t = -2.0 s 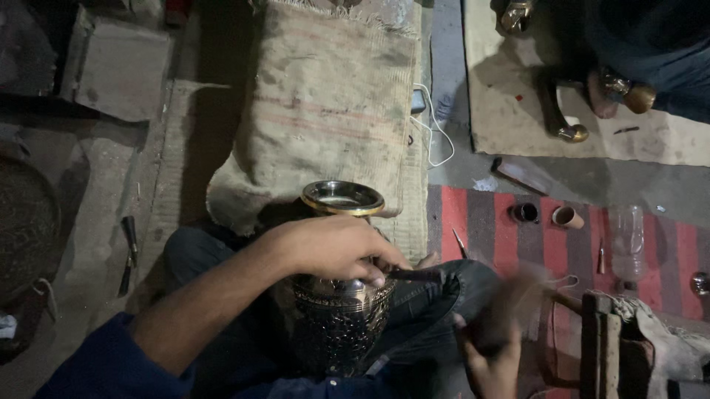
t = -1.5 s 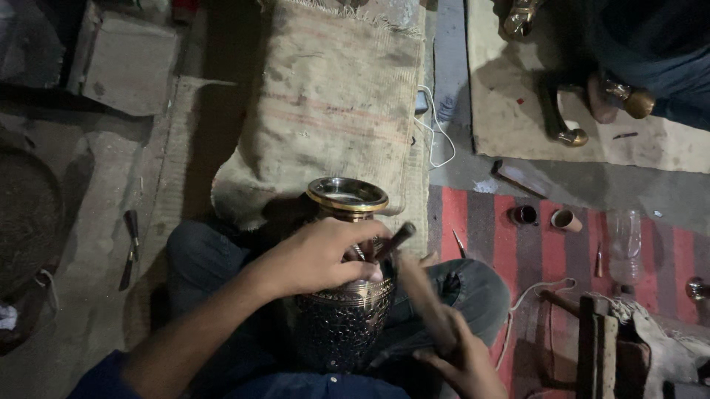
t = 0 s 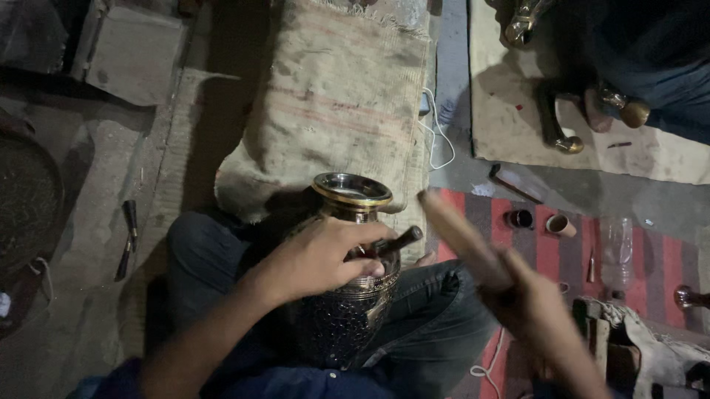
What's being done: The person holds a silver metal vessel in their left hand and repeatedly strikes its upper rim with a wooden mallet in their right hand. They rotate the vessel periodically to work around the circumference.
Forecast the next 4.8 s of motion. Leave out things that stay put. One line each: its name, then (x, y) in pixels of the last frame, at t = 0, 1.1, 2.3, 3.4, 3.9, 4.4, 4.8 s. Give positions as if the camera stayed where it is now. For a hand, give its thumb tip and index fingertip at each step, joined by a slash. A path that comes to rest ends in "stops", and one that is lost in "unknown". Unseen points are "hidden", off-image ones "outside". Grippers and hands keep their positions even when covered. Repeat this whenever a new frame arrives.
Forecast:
wooden mallet stick: (475, 250) (462, 208) (467, 211) (454, 300) (503, 301) (477, 263) (501, 272)
small dark metal chisel: (396, 243) (355, 247) (361, 235) (418, 263) (418, 269) (401, 238) (416, 253)
left hand: (381, 273)/(390, 244) (364, 266)/(355, 238) (373, 263)/(363, 238) (391, 287)/(427, 252) (387, 289)/(414, 268) (382, 267)/(395, 241) (385, 277)/(414, 254)
right hand: (478, 287)/(482, 246) (471, 246)/(470, 185) (491, 216)/(475, 198) (459, 324)/(474, 287) (458, 326)/(485, 308) (484, 300)/(499, 265) (464, 304)/(491, 274)

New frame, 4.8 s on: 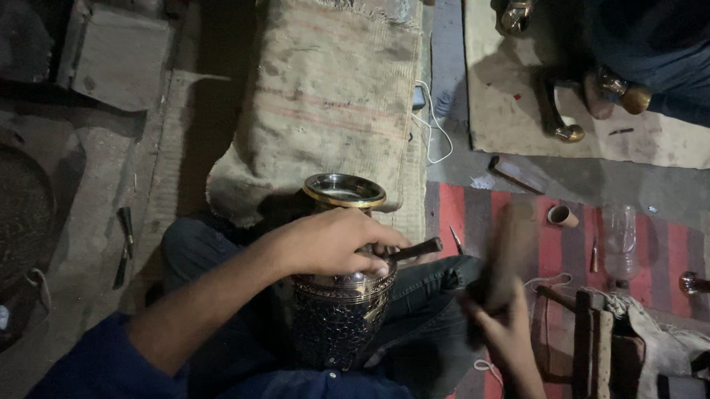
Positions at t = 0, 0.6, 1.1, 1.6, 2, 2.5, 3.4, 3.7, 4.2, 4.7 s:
wooden mallet stick: (503, 266) (485, 230) (492, 194) (472, 185) (470, 180) (481, 169) (473, 276) (515, 276) (471, 250) (503, 175)
small dark metal chisel: (414, 252) (399, 233) (377, 228) (345, 232) (343, 235) (377, 225) (417, 252) (417, 260) (399, 227) (366, 210)
left hand: (383, 277)/(412, 252) (378, 264)/(392, 236) (374, 258)/(368, 225) (364, 258)/(353, 233) (366, 257)/(351, 236) (379, 258)/(372, 223) (381, 275)/(410, 252) (381, 277)/(411, 257) (377, 257)/(392, 227) (369, 248)/(359, 219)
right hand: (465, 300)/(492, 269) (481, 269)/(493, 234) (491, 230)/(494, 179) (514, 199)/(496, 173) (507, 195)/(486, 170) (480, 219)/(476, 159) (458, 314)/(483, 270) (464, 297)/(487, 284) (481, 289)/(492, 259) (494, 225)/(507, 175)

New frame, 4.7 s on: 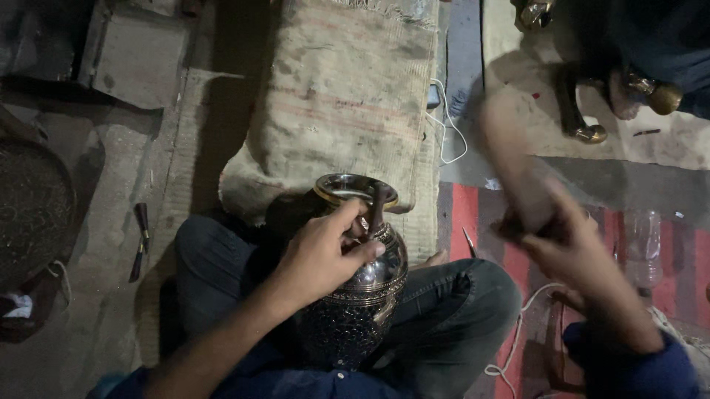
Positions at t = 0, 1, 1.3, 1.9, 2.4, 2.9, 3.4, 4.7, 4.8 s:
wooden mallet stick: (519, 177) (521, 233) (489, 264) (523, 324) (477, 327) (425, 255) (454, 278) (470, 155) (472, 199)
small dark metal chisel: (377, 211) (417, 228) (425, 239) (430, 273) (421, 281) (257, 214) (276, 189) (355, 228) (358, 229)
left hand: (380, 249)/(370, 219) (393, 264)/(407, 229) (393, 274)/(414, 239) (390, 287)/(421, 272) (387, 289)/(418, 275) (283, 226)/(267, 203) (295, 197)/(285, 174) (372, 256)/(358, 219) (373, 259)/(360, 233)
right hand: (508, 228)/(524, 177) (497, 274)/(511, 250) (492, 309)/(511, 276) (482, 336)/(512, 316) (456, 345)/(483, 324) (414, 259)/(403, 242) (424, 314)/(442, 282) (473, 200)/(463, 125) (520, 216)/(495, 182)

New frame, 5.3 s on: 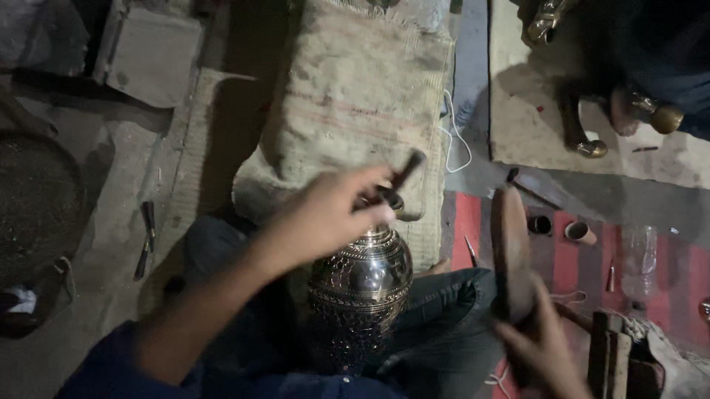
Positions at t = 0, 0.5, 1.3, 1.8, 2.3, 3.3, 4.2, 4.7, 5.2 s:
wooden mallet stick: (515, 272) (431, 303) (500, 286) (506, 210) (475, 201) (457, 187) (511, 220) (507, 305) (488, 322)
small dark metal chisel: (402, 177) (418, 235) (428, 254) (401, 226) (381, 225) (360, 220) (410, 230) (433, 266) (432, 285)
left hand: (389, 217)/(393, 199) (397, 270)/(417, 230) (393, 277)/(420, 253) (387, 262)/(393, 232) (382, 257)/(378, 224) (378, 251)/(364, 224) (395, 265)/(405, 236) (397, 288)/(425, 265) (396, 298)/(424, 284)
right hand: (492, 322)/(530, 269) (424, 354)/(445, 305) (468, 323)/(498, 282) (498, 270)/(495, 223) (499, 243)/(491, 199) (483, 215)/(473, 167) (502, 280)/(504, 230) (484, 332)/(506, 304) (471, 356)/(496, 332)

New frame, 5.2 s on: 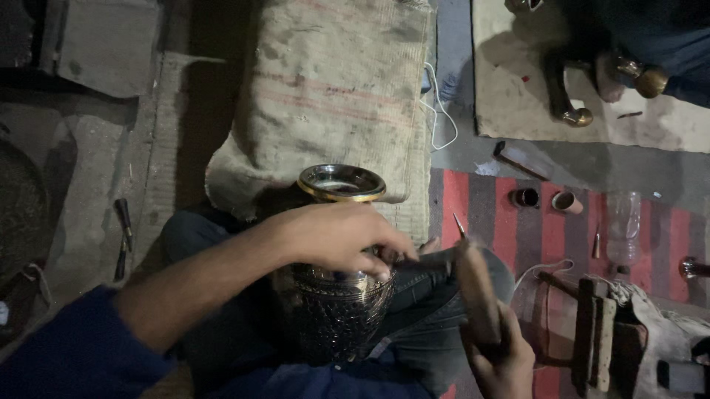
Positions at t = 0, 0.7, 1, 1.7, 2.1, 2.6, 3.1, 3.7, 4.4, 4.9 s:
wooden mallet stick: (479, 297) (524, 303) (490, 302) (490, 217) (456, 194) (471, 173) (525, 214) (487, 317) (470, 274) (467, 273)
small dark metal chisel: (422, 266) (418, 260) (414, 265) (373, 218) (350, 223) (358, 220) (397, 231) (413, 283) hidden hidden
left hand: (385, 281)/(413, 265) (383, 280)/(414, 261) (379, 281)/(405, 267) (368, 253)/(367, 211) (361, 255)/(353, 232) (371, 250)/(363, 220) (382, 265)/(390, 234) (376, 294)/(411, 277) (299, 349)/(313, 323) (293, 333)/(303, 311)
right hand: (464, 331)/(487, 306) (462, 321)/(490, 299) (458, 319)/(484, 298) (495, 252)/(504, 197) (505, 210)/(491, 176) (499, 208)/(502, 171) (509, 254)/(518, 222) (469, 325)/(489, 316) (445, 302)/(461, 278) (444, 302)/(461, 277)

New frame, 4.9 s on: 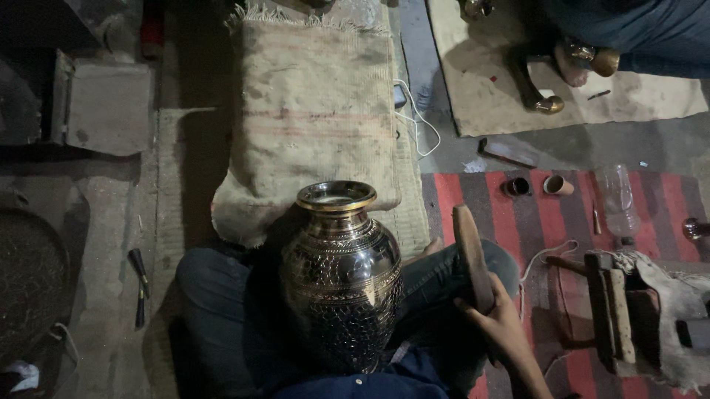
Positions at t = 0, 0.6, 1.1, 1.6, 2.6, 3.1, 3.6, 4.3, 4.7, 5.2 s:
wooden mallet stick: (475, 269) (475, 271) (481, 267) (436, 245) (441, 181) (428, 175) (425, 174) (489, 177) (532, 222) (504, 268)
small dark metal chisel: hidden hidden (315, 251) (354, 233) (352, 242) (335, 256) (341, 255) (378, 227) (408, 241) (419, 256)
left hand: (314, 351)/(320, 328) (312, 338)/(317, 321) (329, 272)/(328, 253) (366, 258)/(350, 227) (371, 264)/(358, 242) (364, 267)/(347, 263) (368, 271)/(351, 262) (388, 259)/(376, 223) (395, 274)/(407, 235) (399, 285)/(421, 249)
right hand: (458, 301)/(470, 274) (457, 305)/(469, 275) (463, 306)/(473, 273) (482, 267)/(471, 233) (480, 190)/(448, 154) (491, 183)/(455, 146) (488, 183)/(459, 147) (505, 192)/(507, 167) (513, 271)/(520, 229) (505, 299)/(526, 269)

